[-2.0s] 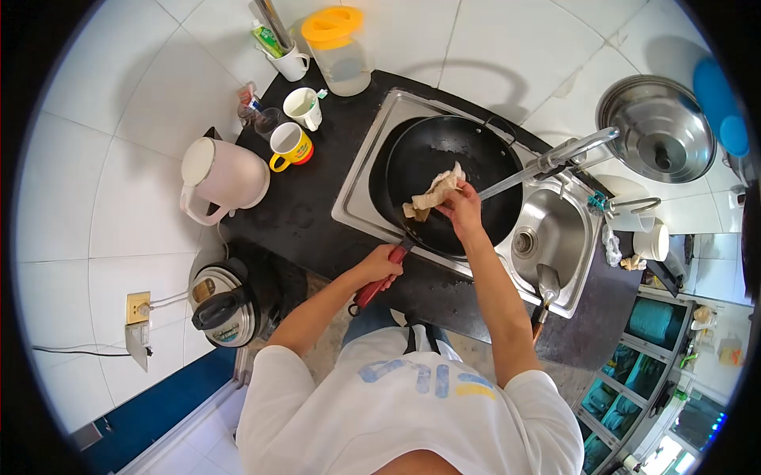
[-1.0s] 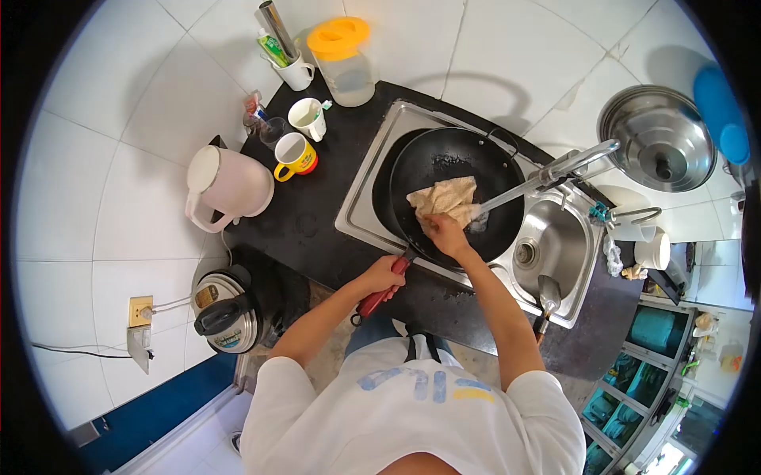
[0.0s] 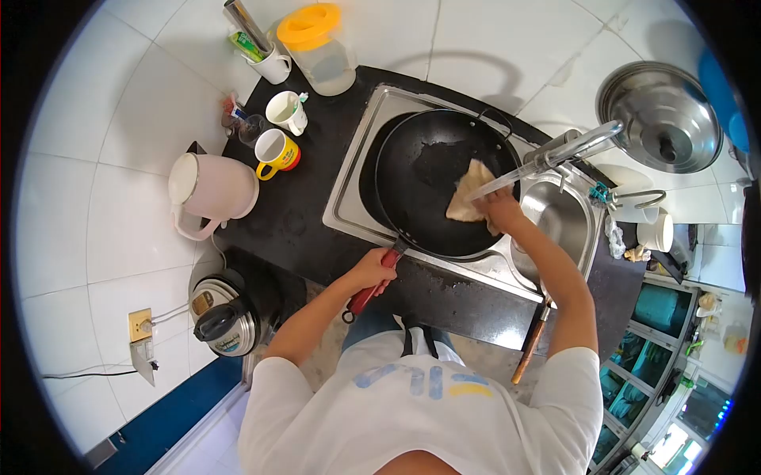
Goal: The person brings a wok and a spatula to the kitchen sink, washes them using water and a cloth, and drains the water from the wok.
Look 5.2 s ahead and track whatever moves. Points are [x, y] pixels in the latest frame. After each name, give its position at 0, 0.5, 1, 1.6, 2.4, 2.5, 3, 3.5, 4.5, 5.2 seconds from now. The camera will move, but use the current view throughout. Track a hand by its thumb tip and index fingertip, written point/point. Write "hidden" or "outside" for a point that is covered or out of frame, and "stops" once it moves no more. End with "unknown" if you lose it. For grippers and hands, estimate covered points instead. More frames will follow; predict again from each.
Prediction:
beige dishcloth: [472, 194] [400, 185] [472, 157] [430, 226] [450, 192] [437, 194] [426, 140] [465, 201] [495, 186] [484, 203]
right hand: [487, 216]/[474, 200] [404, 210]/[392, 192] [476, 174]/[476, 152] [436, 247]/[441, 251] [445, 229]/[447, 198] [432, 230]/[433, 200] [413, 160]/[423, 139] [468, 212]/[472, 183] [538, 191]/[519, 169] [496, 177]/[493, 179]

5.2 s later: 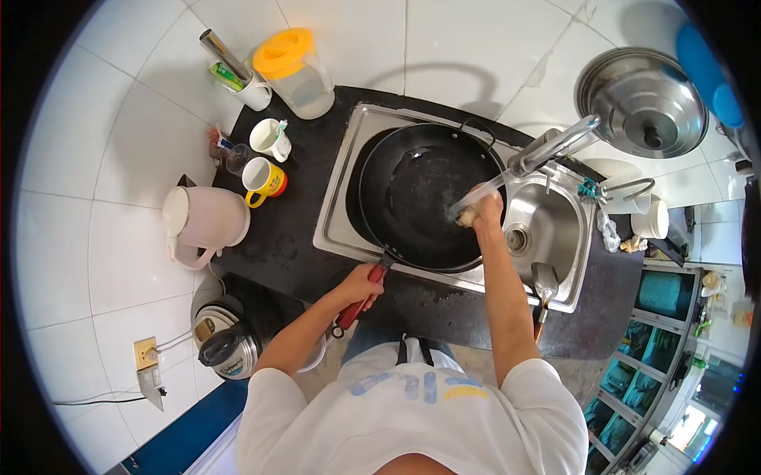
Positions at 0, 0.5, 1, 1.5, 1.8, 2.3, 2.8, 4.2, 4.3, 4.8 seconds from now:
black wok with red handle: [433, 197] [433, 197] [433, 197] [424, 189] [424, 176] [418, 173] [429, 195] stops
beige dishcloth: [471, 211] [519, 223] [533, 216] [541, 225] [538, 228] [540, 235] [507, 248] [416, 258] [407, 259] [407, 259]
metal spatula with wooden handle: [542, 311] [542, 311] [542, 311] [542, 311] [542, 311] [542, 311] [542, 311] [468, 297] [459, 273] [460, 290]
left hand: [383, 290]/[380, 283] [381, 290]/[379, 282] [382, 290]/[380, 283] [389, 299]/[383, 288] [374, 283]/[371, 269] [379, 289]/[375, 280] [383, 292]/[380, 283] [371, 294]/[365, 268] stops
right hand: [480, 185]/[478, 187] [518, 197]/[516, 195] [539, 189]/[534, 190] [543, 196]/[539, 199] [538, 199]/[533, 199] [539, 205]/[533, 204] [508, 219]/[499, 212] [479, 292]/[488, 284] [467, 271]/[478, 266] [475, 296]/[485, 290]

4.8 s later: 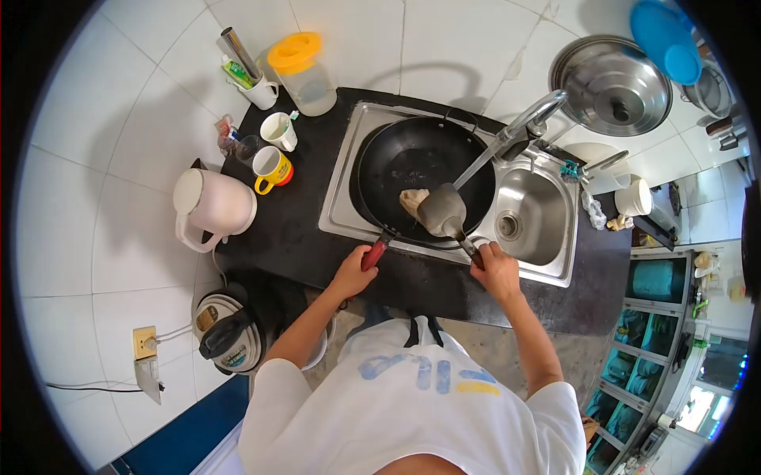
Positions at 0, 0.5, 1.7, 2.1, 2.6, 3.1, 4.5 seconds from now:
beige dishcloth: [413, 202] [413, 202] [417, 181] [415, 158] [425, 159] [425, 168] [409, 148]
metal spatula with wooden handle: [463, 240] [422, 205] [393, 178] [405, 192] [410, 183] [387, 194] [387, 194]
left hand: [376, 269]/[370, 248] [426, 264]/[435, 263] [391, 236]/[385, 231] [400, 242]/[392, 230] [408, 233]/[411, 230] [393, 225]/[384, 229] [395, 240]/[386, 232]
right hand: [475, 262]/[483, 255] [427, 191]/[418, 201] [435, 179]/[425, 174] [408, 166]/[415, 160] [421, 160]/[419, 159] [424, 181]/[431, 175] [413, 166]/[417, 148]

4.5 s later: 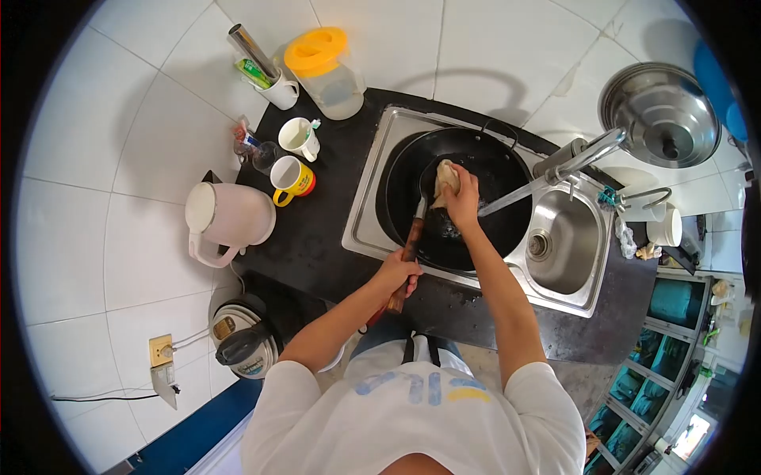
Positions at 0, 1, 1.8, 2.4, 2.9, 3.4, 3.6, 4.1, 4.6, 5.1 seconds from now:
beige dishcloth: [446, 177] [434, 195] [453, 211] hidden hidden [444, 206] [454, 202] [425, 197] [436, 203] [448, 204]
metal spatula with wooden handle: [417, 222] [411, 228] [398, 231] [404, 237] [407, 235] [397, 229] [397, 225] [409, 238] [401, 244] [391, 226]
left hand: [423, 271]/[414, 262] [410, 274]/[406, 263] [395, 283]/[391, 272] [386, 291]/[386, 281] [392, 289]/[392, 277] [393, 274]/[389, 266] [401, 263]/[395, 259] [410, 276]/[404, 269] [399, 283]/[397, 275] [382, 266]/[375, 257]
right hand: [447, 186]/[452, 167] [443, 216]/[430, 199] [443, 219]/[450, 201] [436, 205]/[438, 201] [437, 200]/[440, 197] [444, 224]/[444, 204] [447, 222]/[444, 199] [434, 214]/[425, 200] [446, 215]/[436, 206] [447, 229]/[442, 201]

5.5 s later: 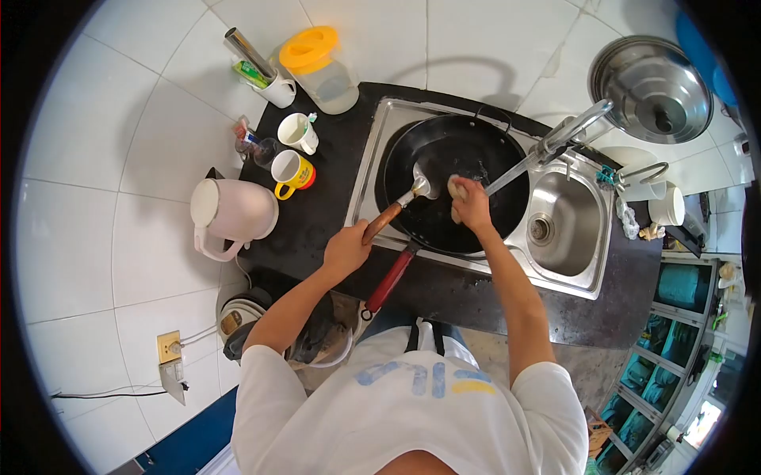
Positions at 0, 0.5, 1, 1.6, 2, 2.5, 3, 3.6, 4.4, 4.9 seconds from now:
beige dishcloth: [457, 196] [447, 184] [468, 210] [468, 210] [468, 210] [468, 210] [468, 210] [468, 210] [463, 200] [424, 216]
metal spatula with wooden handle: [391, 211] [406, 228] [393, 226] [409, 239] [409, 263] [539, 300] [560, 301] [604, 319] [607, 310] [607, 310]
left hand: [369, 242]/[363, 234] [377, 257]/[376, 245] [367, 265]/[364, 253] [395, 272]/[413, 283] [404, 308]/[402, 305] [520, 325]/[510, 319] [550, 339]/[539, 329] [451, 272]/[454, 262] [403, 295]/[397, 288] [399, 293]/[394, 283]
right hand: [458, 202]/[455, 180] [454, 193]/[450, 170] [521, 198]/[518, 193] [563, 173]/[558, 172] [553, 191]/[548, 187] [589, 243]/[589, 233] [561, 300]/[567, 302] [605, 312]/[607, 318] [456, 219]/[469, 194] [448, 234]/[419, 225]

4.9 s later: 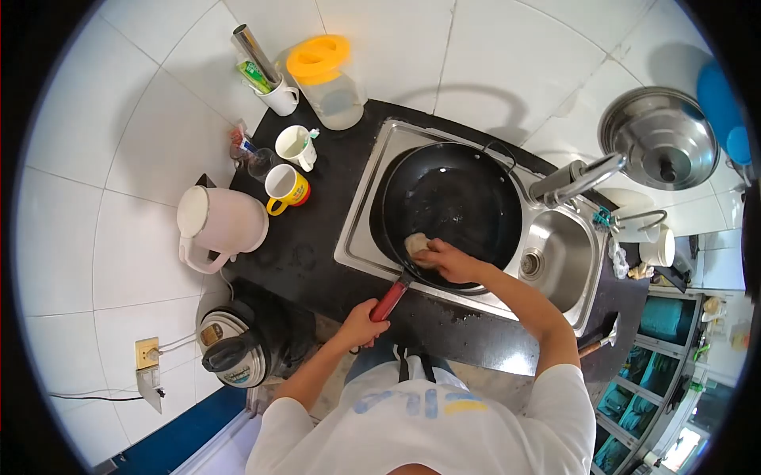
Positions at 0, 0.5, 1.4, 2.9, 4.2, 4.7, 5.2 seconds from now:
beige dishcloth: [419, 247] [441, 164] [437, 267] [570, 314] [552, 271] [469, 218] [453, 203]
right hand: [442, 267]/[414, 257] [452, 189]/[438, 162] [448, 276]/[434, 266] [567, 332]/[570, 324] [568, 280]/[561, 264] [470, 236]/[468, 226] [439, 233]/[455, 204]

